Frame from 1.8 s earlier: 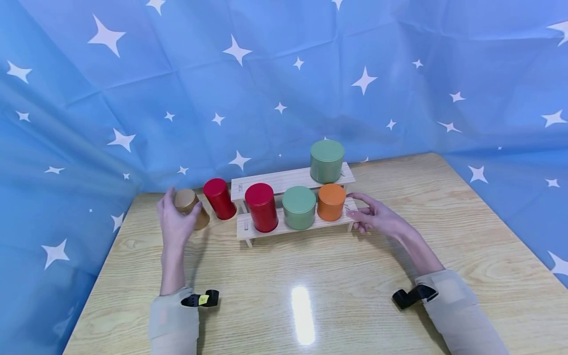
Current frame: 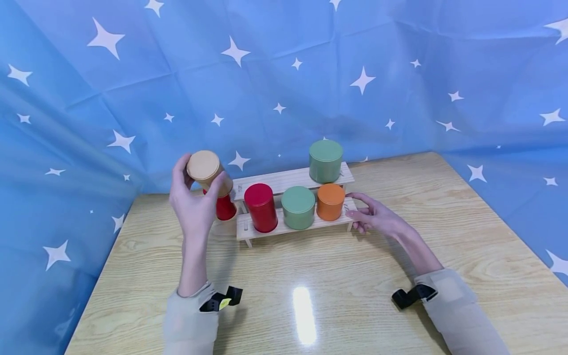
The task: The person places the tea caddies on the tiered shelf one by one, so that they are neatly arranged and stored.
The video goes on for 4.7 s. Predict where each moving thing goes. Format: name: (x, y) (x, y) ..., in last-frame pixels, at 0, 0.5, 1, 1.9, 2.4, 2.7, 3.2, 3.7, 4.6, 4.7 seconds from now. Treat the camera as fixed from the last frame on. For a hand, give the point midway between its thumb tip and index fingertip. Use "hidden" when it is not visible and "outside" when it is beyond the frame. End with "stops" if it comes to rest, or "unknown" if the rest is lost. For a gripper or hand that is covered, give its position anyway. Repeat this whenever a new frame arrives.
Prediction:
gold tea caddy: (209, 173) (238, 158) (270, 152) (288, 160) (292, 161) stops
left hand: (213, 164) (244, 149) (276, 142) (295, 147) (300, 148) (300, 147) (298, 144) (285, 149) (228, 173) (224, 175)

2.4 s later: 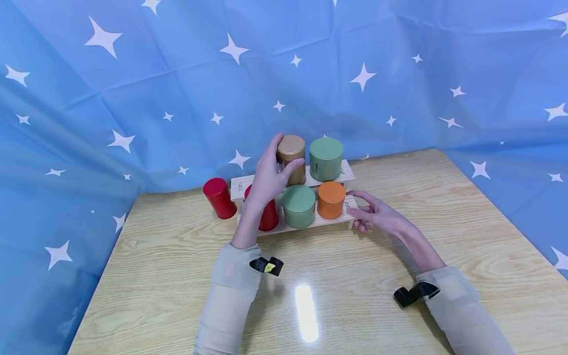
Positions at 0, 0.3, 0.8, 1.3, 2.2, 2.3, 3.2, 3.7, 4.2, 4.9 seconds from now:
left hand: (299, 146) (300, 146) (297, 142) (284, 147) (227, 172) (223, 174) (211, 192) (221, 194) (227, 194) (232, 200)

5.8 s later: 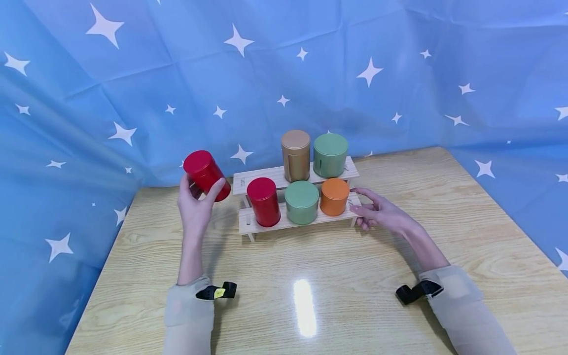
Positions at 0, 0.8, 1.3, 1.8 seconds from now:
red tea caddy: (207, 176) (227, 171) (240, 164) (250, 161)
left hand: (217, 174) (240, 173) (252, 166) (260, 164)

